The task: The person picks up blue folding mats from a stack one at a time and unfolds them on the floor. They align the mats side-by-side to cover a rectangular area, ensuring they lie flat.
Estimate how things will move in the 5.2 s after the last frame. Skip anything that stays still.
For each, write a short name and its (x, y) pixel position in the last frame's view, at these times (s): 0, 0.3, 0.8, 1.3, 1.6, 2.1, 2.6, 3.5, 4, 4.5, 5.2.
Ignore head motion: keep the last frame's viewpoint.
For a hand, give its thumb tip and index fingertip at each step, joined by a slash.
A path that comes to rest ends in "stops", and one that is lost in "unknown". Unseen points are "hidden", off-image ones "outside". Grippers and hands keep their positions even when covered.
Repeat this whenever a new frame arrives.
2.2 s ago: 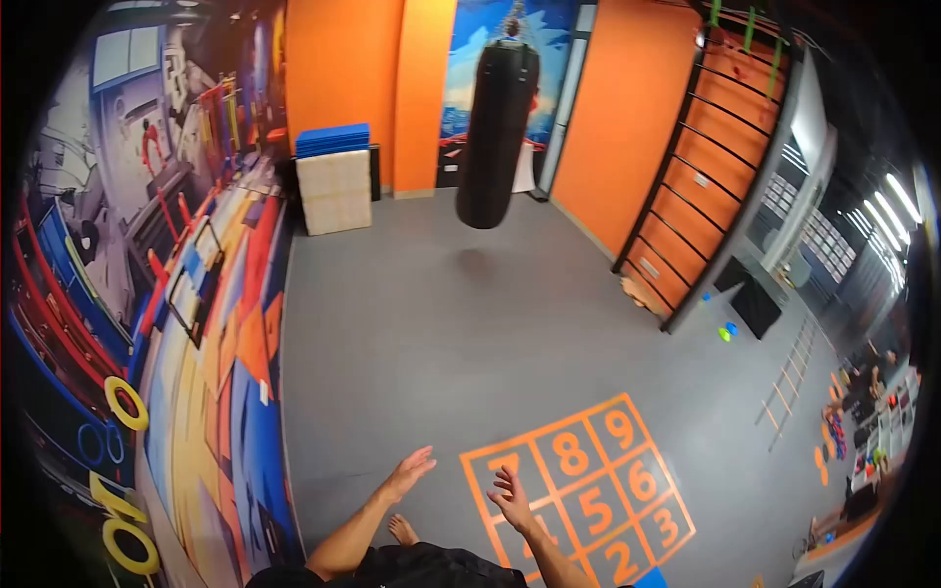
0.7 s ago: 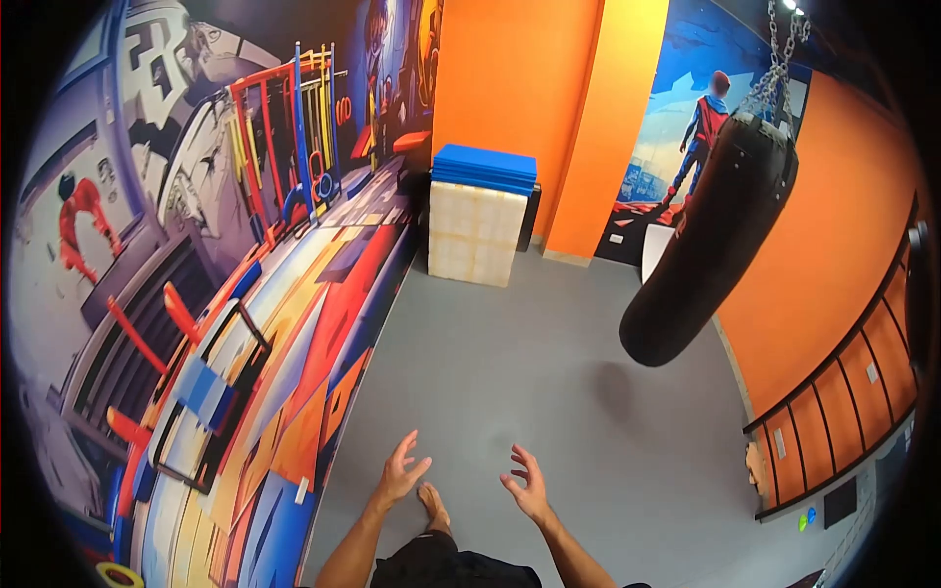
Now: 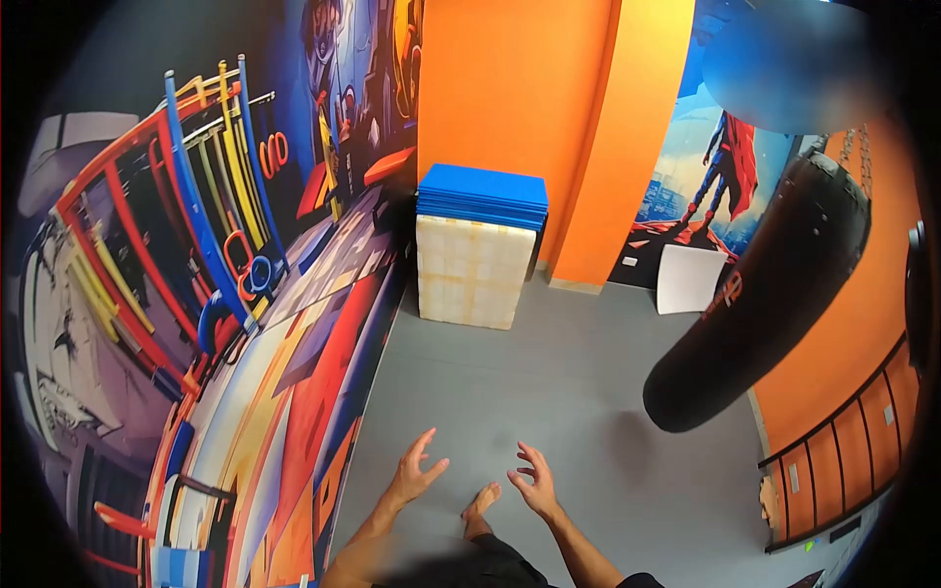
blue folding mat: (484, 185) (484, 185) (484, 185) (484, 185) (484, 185) (483, 183) (484, 191) (504, 212) (540, 243) (568, 329) (630, 455)
right hand: (508, 473)/(519, 443) (521, 380)/(529, 353) (505, 296)/(510, 276) (498, 234)/(506, 221) (503, 213)/(510, 202) (517, 187)/(524, 181) (522, 189)/(532, 185) (544, 227)/(562, 235) (551, 283)/(568, 293) (504, 391)/(507, 408) (528, 477)/(517, 488)

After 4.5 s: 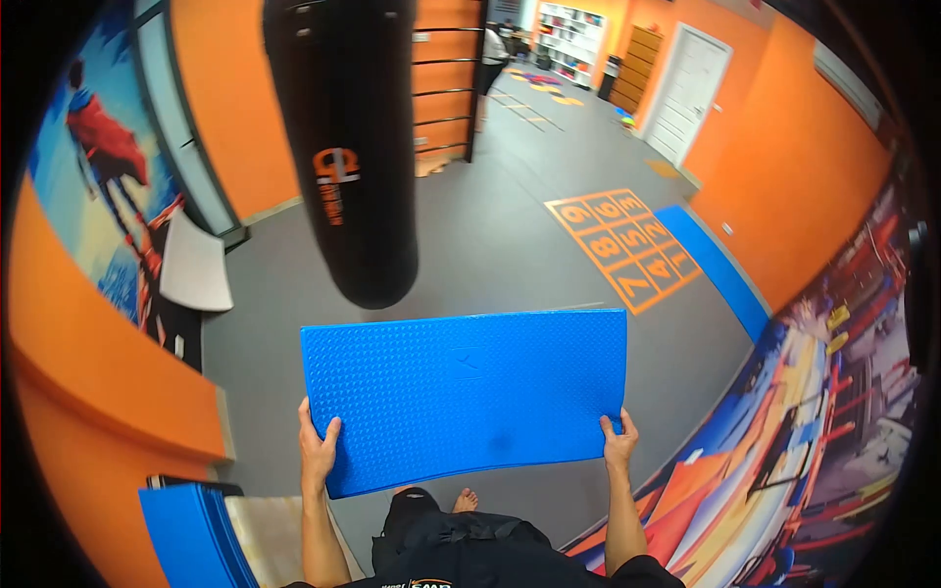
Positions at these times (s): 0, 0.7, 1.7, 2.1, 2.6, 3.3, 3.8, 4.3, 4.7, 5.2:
blue folding mat: (468, 397) (570, 288) (673, 252) (694, 235) (716, 233) (722, 226) (719, 232) (697, 270) (681, 285) (685, 294)
left hand: (336, 420)/(309, 393) (482, 240)/(477, 237) (633, 201)/(628, 196) (660, 188)/(656, 184) (690, 189)/(687, 185) (699, 192)/(696, 187) (702, 202)/(700, 197) (682, 247)/(682, 241) (658, 281)/(654, 272) (674, 302)/(664, 297)
right hand: (600, 418)/(612, 405) (649, 352)/(658, 355) (724, 298)/(729, 307) (738, 271)/(741, 278) (751, 266)/(754, 272) (755, 251)/(760, 254) (750, 253)/(755, 256) (723, 286)/(728, 286) (713, 285)/(716, 283) (691, 291)/(698, 290)

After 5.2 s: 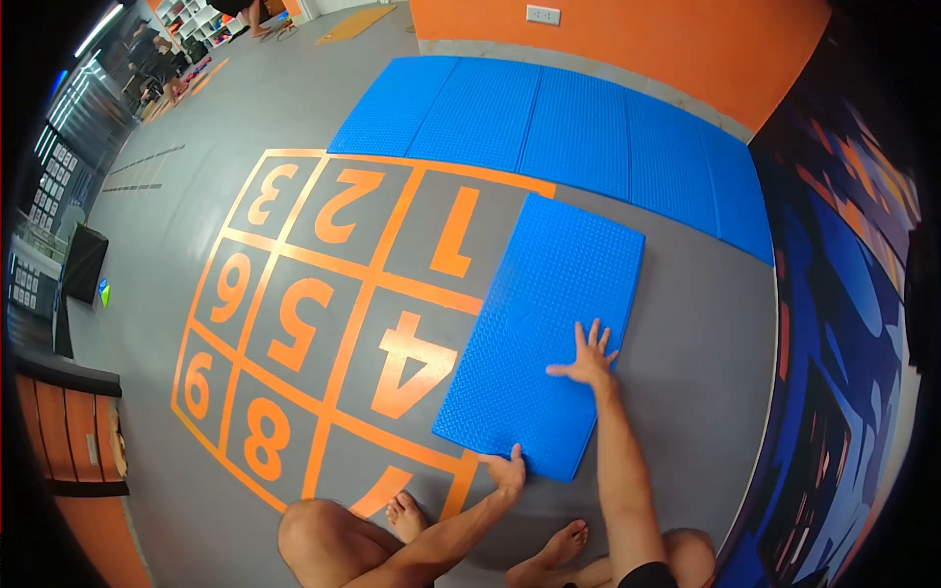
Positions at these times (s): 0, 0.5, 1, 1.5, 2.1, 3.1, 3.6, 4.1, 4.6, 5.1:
blue folding mat: (547, 331) (580, 314) (580, 322) (579, 325) (579, 339) (472, 316) (456, 299) (449, 297) (446, 300) (426, 290)
left hand: (517, 447)/(477, 452) (563, 436)/(554, 444) (466, 391)/(467, 372) (498, 414)/(491, 397) (553, 403)/(578, 382) (328, 351)/(340, 327) (323, 366)/(326, 335) (315, 372)/(315, 339) (387, 398)/(403, 371) (380, 379)/(380, 350)
right hand: (557, 367)/(581, 323) (587, 387)/(612, 366) (578, 419)/(613, 384) (563, 456)/(586, 409) (616, 422)/(622, 415) (409, 417)/(403, 369) (441, 415)/(425, 377) (452, 420)/(434, 385) (547, 386)/(553, 362) (546, 401)/(593, 388)

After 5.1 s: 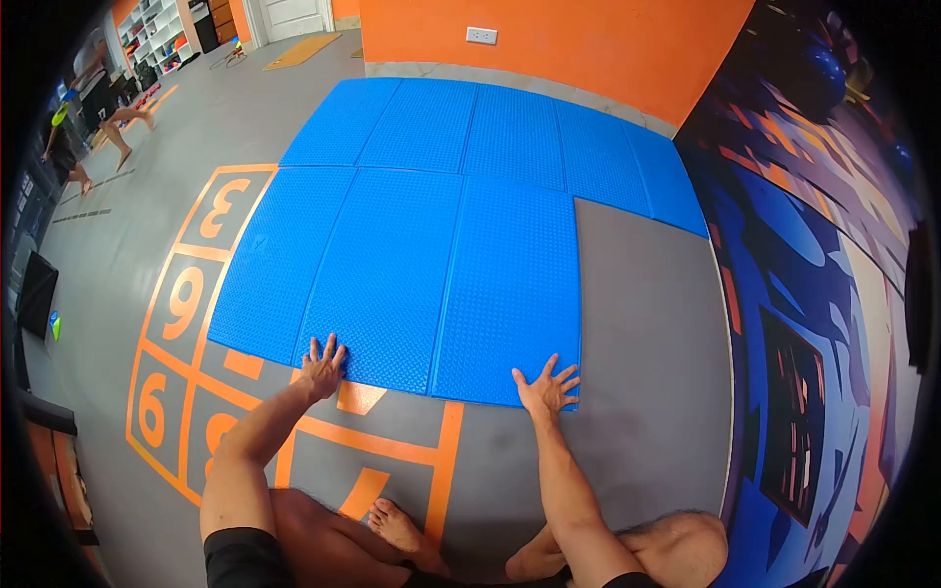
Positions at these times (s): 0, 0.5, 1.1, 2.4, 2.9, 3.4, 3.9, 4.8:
blue folding mat: (385, 276) (385, 272) (385, 277) (430, 284) (429, 279) (459, 281) (489, 278) (508, 285)
left hand: (343, 376)/(341, 346) (337, 363)/(334, 339) (387, 381)/(400, 357) (505, 334)/(491, 302) (431, 310)/(463, 276) (464, 318)/(481, 282) (535, 342)/(535, 309) (465, 402)/(474, 350)
right hand: (514, 374)/(558, 356) (519, 391)/(547, 362) (553, 375)/(583, 356) (500, 350)/(500, 296) (498, 391)/(516, 358) (560, 402)/(582, 369) (620, 396)/(640, 387) (590, 375)/(603, 349)

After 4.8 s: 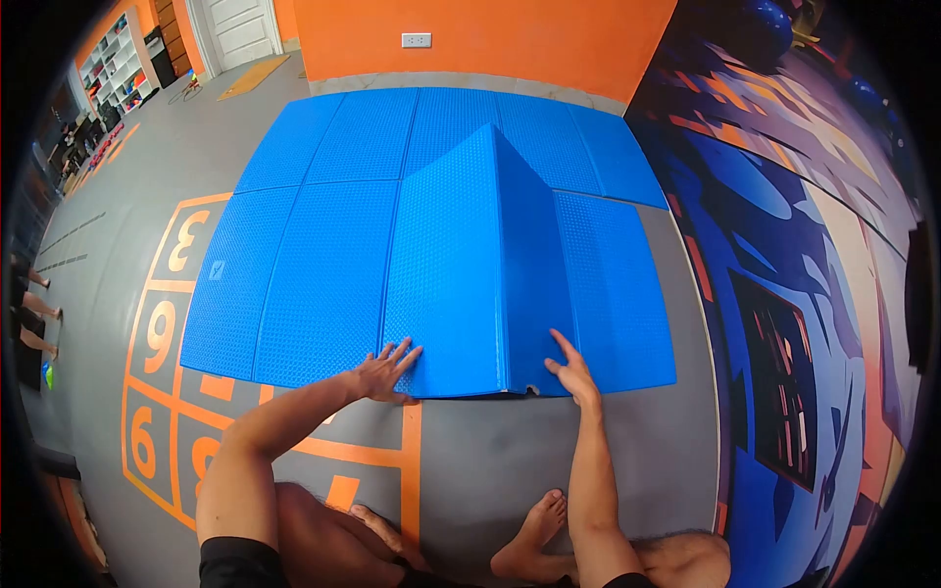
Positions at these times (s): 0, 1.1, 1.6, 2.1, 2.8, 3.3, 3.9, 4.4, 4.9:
blue folding mat: (441, 279) (447, 283) (449, 270) (379, 274) stops
left hand: (416, 401)/(420, 349) (382, 405)/(407, 364) (385, 396)/(410, 357) (421, 392)/(410, 357) unknown
right hand: (542, 360)/(554, 333) (549, 369)/(588, 352) (556, 360)/(589, 345) (590, 342)/(596, 343) unknown

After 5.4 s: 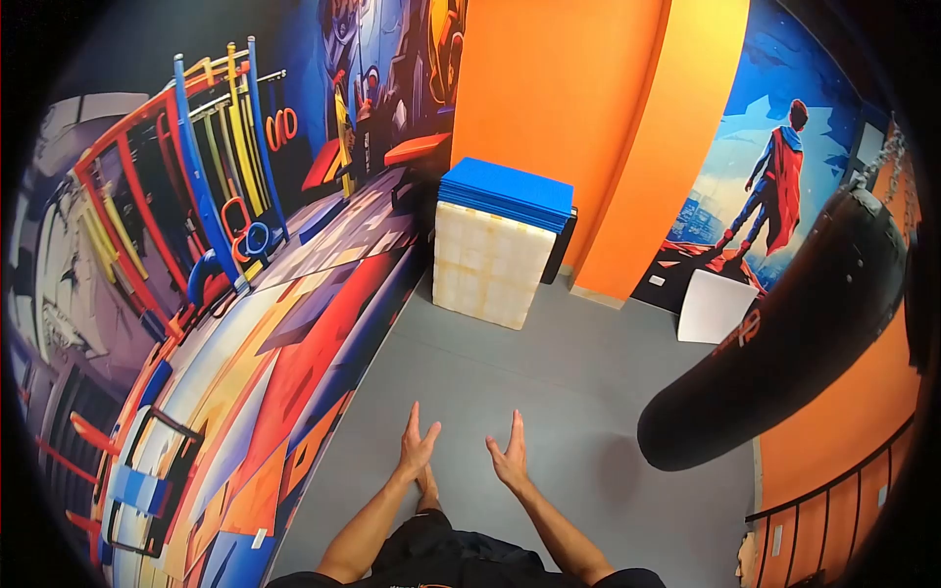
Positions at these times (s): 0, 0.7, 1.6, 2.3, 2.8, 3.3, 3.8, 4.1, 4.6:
blue folding mat: (507, 185) (507, 185) (507, 185) (508, 182) (508, 185) (525, 204) (566, 223) (581, 277) (571, 375)
left hand: (438, 424)/(415, 404) (450, 283)/(439, 272) (482, 192)/(476, 181) (483, 178)/(481, 170) (471, 176)/(463, 164) (487, 178)/(482, 175) (540, 192)/(547, 182) (572, 225)/(580, 223) (613, 308)/(627, 311)
right hand: (488, 440)/(517, 412) (498, 322)/(513, 301) (534, 209)/(545, 196) (540, 193)/(547, 189) (550, 199)/(575, 202) (561, 224)/(581, 232) (577, 264)/(590, 259) (554, 334)/(555, 346) (473, 420)/(460, 435)

